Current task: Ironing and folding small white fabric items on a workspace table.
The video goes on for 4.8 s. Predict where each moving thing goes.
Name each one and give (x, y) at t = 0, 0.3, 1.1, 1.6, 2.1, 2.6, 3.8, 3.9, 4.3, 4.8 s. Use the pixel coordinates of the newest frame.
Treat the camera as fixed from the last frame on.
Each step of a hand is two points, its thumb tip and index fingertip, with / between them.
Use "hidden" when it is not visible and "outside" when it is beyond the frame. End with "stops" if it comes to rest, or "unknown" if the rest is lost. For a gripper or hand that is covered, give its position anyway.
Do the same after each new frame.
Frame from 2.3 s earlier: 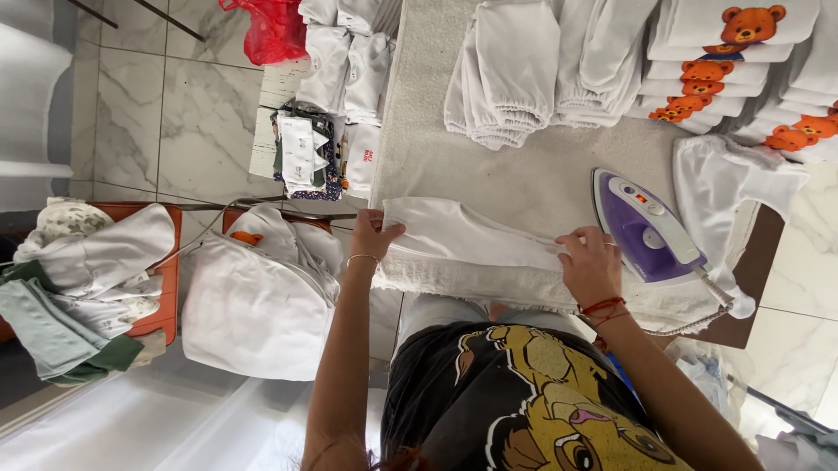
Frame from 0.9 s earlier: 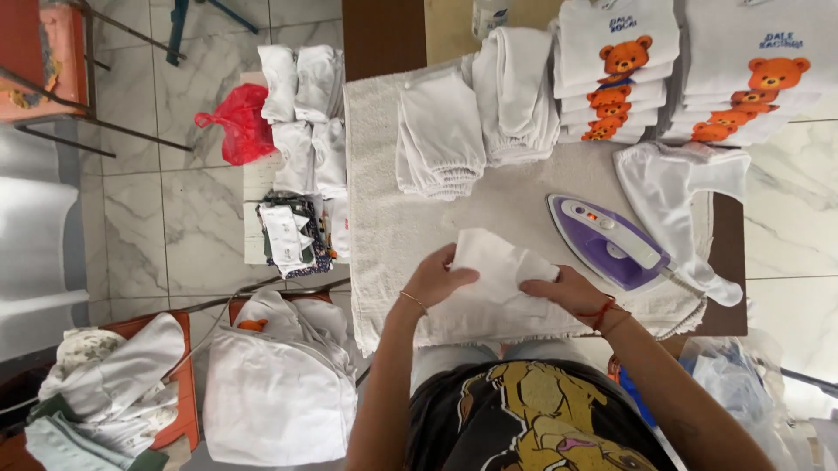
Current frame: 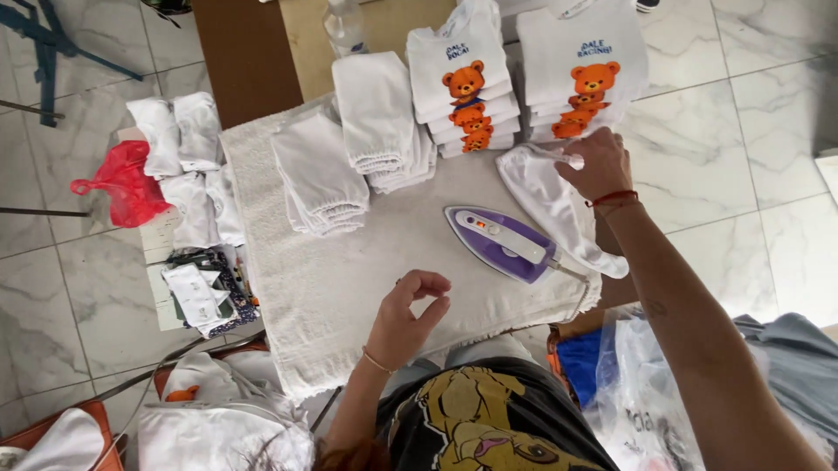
white footed baby pants: (553, 196) (563, 249) (337, 261) (357, 314) (349, 314) (343, 311) (362, 305) (359, 312) (352, 373) (353, 359)
purple and white iron: (501, 242) (501, 242) (501, 242) (501, 242) (453, 325) (406, 317) (465, 270) (458, 261) stops
left hand: (447, 301)/(445, 287) (563, 250)/(546, 198) (246, 319)/(250, 332) (301, 350)/(293, 349) (307, 348)/(292, 341) (299, 354)/(293, 346) (301, 294)/(289, 301) (306, 297)/(295, 305) (272, 436)/(260, 446) (241, 396)/(225, 411)
right hand: (554, 164)/(565, 153) (551, 223)/(556, 201) (518, 250)/(511, 256) (494, 269)/(499, 250) (436, 345)/(423, 326) (398, 341)/(377, 316) (459, 275)/(463, 241) (441, 270)/(434, 225) (362, 368)/(347, 344) (439, 329)/(443, 325)

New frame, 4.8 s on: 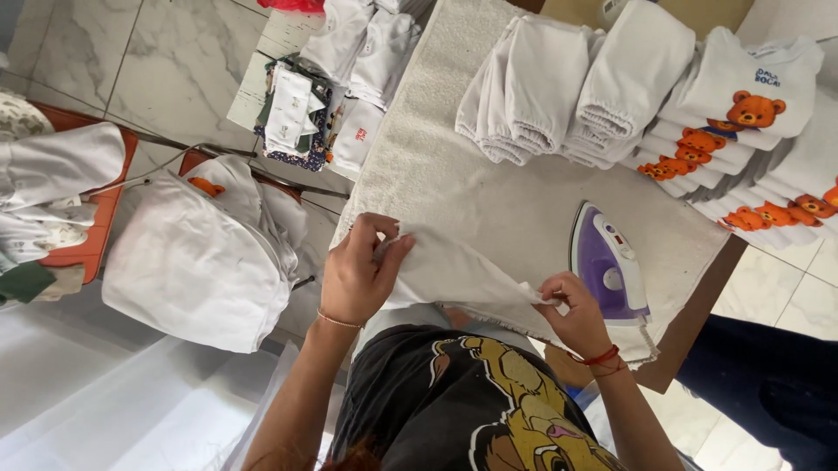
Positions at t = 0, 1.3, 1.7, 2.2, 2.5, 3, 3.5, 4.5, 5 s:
white footed baby pants: (452, 272) (436, 219) (450, 214) (416, 219) (429, 212) (400, 230) (398, 226) (544, 275) (573, 257)
purple and white iron: (609, 266) (609, 266) (573, 275) (467, 212) (550, 296) (456, 209) (443, 220) (621, 275) (621, 275)
left hand: (409, 235)/(390, 238) (516, 322)/(544, 271) (429, 193)/(424, 178) (414, 185)/(397, 184) (403, 196)/(387, 185) (359, 226)/(353, 235) (367, 222)/(359, 234) (540, 310)/(556, 285) (473, 315)/(466, 262)
right hand: (533, 301)/(543, 300) (592, 268)/(605, 262) (568, 281)/(581, 254) (455, 217)/(464, 189) (545, 302)/(556, 271) (447, 210)/(456, 180) (439, 238)/(424, 212) (521, 320)/(541, 251) (642, 253)/(664, 248)

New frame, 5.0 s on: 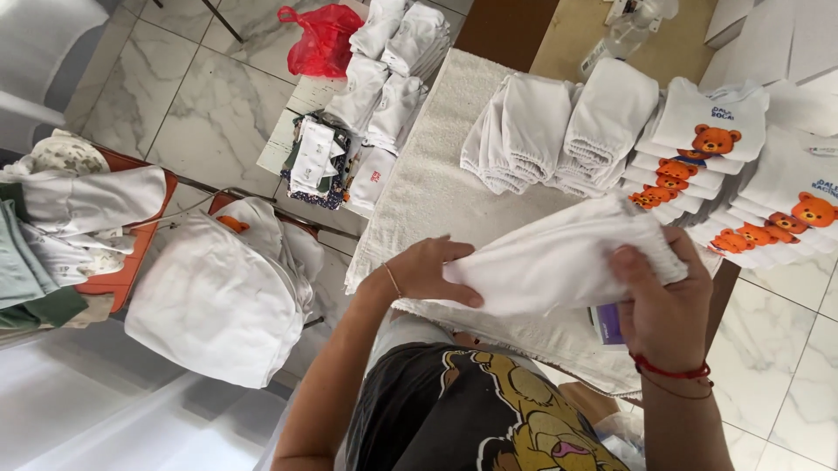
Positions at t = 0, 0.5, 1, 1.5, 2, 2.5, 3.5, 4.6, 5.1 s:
white footed baby pants: (563, 259) (478, 265) (468, 271) (466, 266) (482, 268) (467, 267) (512, 272) (536, 109) (536, 109)
left hand: (479, 311)/(472, 270) (404, 250)/(388, 249) (375, 275)/(378, 240) (386, 258)/(376, 258) (400, 247)/(390, 247) (385, 264)/(383, 261) (486, 270)/(464, 253) (312, 303)/(310, 295) (310, 220)/(310, 210)
right hand: (622, 253)/(639, 248) (496, 297)/(506, 282) (497, 294)/(503, 289) (471, 281)/(465, 261) (445, 278)/(438, 270) (469, 274)/(465, 248) (538, 260)/(548, 254) (518, 218)/(537, 201) (402, 225)/(406, 217)

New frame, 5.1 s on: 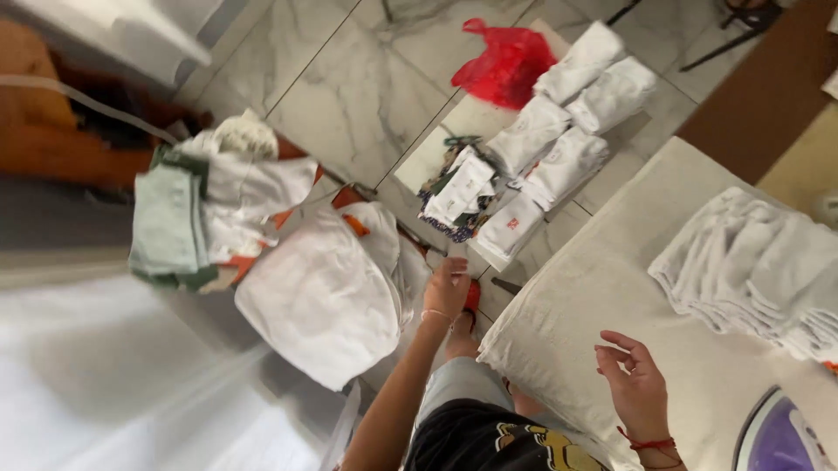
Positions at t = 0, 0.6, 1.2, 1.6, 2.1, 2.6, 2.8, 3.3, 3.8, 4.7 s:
left hand: (463, 277)/(465, 265) outside outside outside outside outside outside outside outside outside
right hand: (600, 352)/(601, 338) outside outside outside outside outside outside outside outside outside

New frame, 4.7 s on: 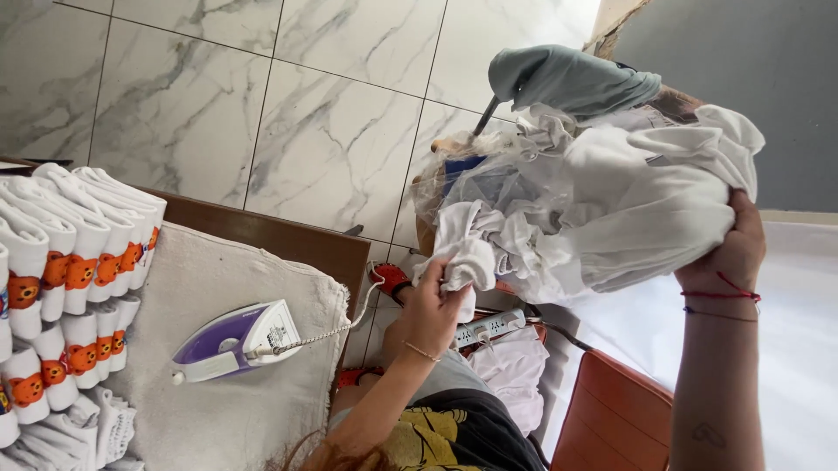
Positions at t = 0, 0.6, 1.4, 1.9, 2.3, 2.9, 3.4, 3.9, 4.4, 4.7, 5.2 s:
small white baby pants: (465, 262) (539, 348) (310, 250) (289, 242) stops
bundle of white baby pants: (655, 196) (660, 255) (593, 249) (487, 255) (515, 225) (487, 309) (495, 341) (422, 359) (276, 324) (257, 304) (280, 292)
translucent plastic bag: (524, 196) (524, 196) (524, 196) (524, 196) (524, 196) (564, 203) (569, 212) (571, 207) (569, 213) (568, 209) (574, 202)
bunch of crumpled white garments: (517, 246) (517, 246) (517, 246) (517, 246) (517, 246) (517, 246) (517, 246) (517, 246) (517, 246) (517, 246) (474, 211)
left hand: (471, 282)/(461, 267) (540, 351)/(530, 327) (278, 280)/(212, 253) (491, 340)/(450, 278) (494, 297)/(472, 266) (468, 323)/(480, 285) (443, 324)/(458, 303) (368, 397)/(383, 358) (257, 351)/(252, 295) (204, 304)/(186, 278) (465, 246)/(465, 237)
right hand: (737, 188)/(712, 163) (727, 291)/(718, 242) (655, 245)/(632, 207) (546, 240)/(510, 216) (510, 263)/(535, 220) (749, 211)/(736, 216) (520, 308)/(536, 276) (660, 271)/(654, 265) (703, 254)/(701, 259) (576, 241)/(593, 226) (507, 255)/(516, 239)

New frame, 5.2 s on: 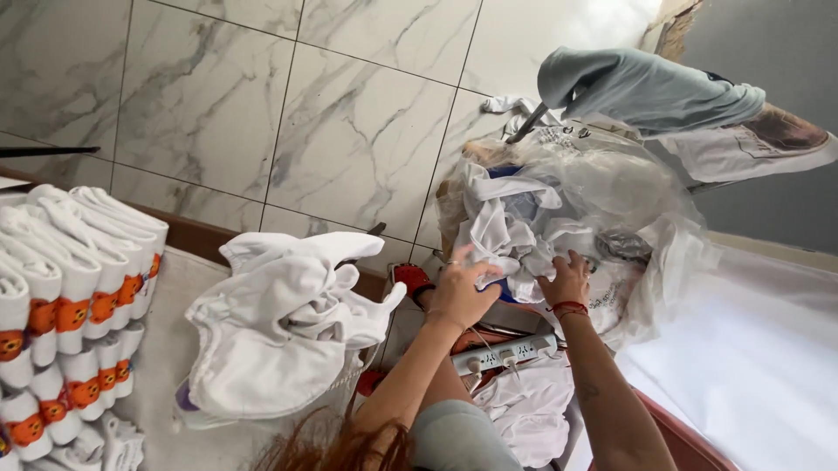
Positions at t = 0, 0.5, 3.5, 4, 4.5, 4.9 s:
translucent plastic bag: (622, 222) (624, 221) hidden hidden (480, 184) (480, 184)
bunch of crumpled white garments: (504, 235) (503, 238) hidden hidden hidden outside
small white baby garment: (505, 106) (505, 106) (505, 106) (504, 98) (281, 147) outside
left hand: (493, 287)/(493, 274) (508, 258)/(490, 270) unknown
right hand: (538, 278)/(550, 260) (611, 323)/(626, 330) (484, 139)/(491, 140) (480, 114)/(487, 115) (347, 171)/(352, 175) (96, 413)/(119, 389)

